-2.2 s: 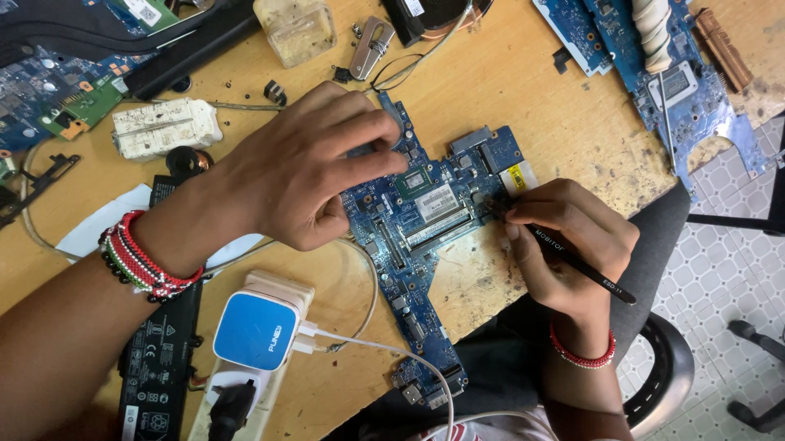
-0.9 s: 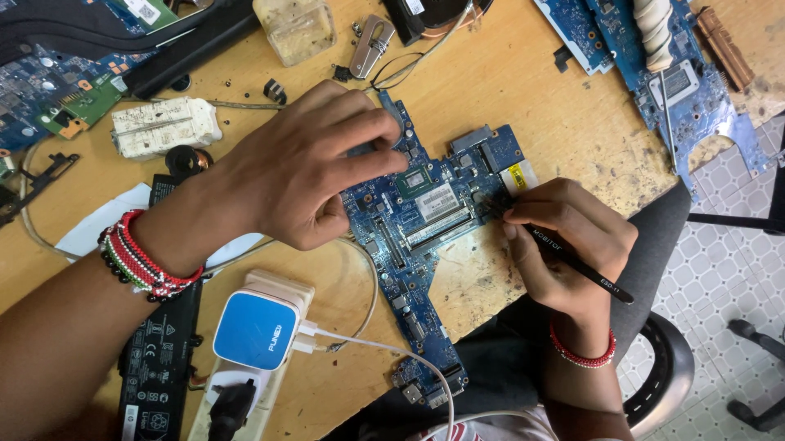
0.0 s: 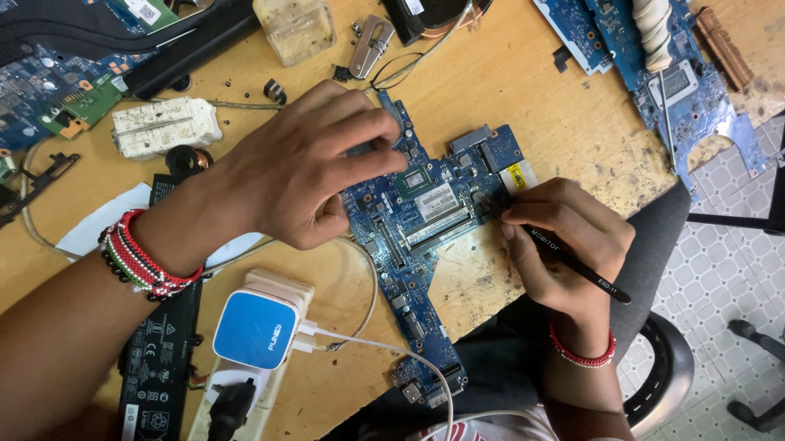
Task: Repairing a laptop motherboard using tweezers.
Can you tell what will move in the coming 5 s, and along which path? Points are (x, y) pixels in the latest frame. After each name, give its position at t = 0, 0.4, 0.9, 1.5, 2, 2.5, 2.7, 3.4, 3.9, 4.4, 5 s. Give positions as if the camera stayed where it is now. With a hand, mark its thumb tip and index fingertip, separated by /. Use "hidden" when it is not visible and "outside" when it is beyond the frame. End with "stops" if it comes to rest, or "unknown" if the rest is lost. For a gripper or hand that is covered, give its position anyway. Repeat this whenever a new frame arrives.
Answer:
right hand: (507, 212)/(503, 224) (506, 213)/(502, 225) (506, 212)/(502, 225) (514, 215)/(514, 220) (518, 223)/(527, 220) (528, 215)/(521, 219) (525, 214)/(518, 221) stops

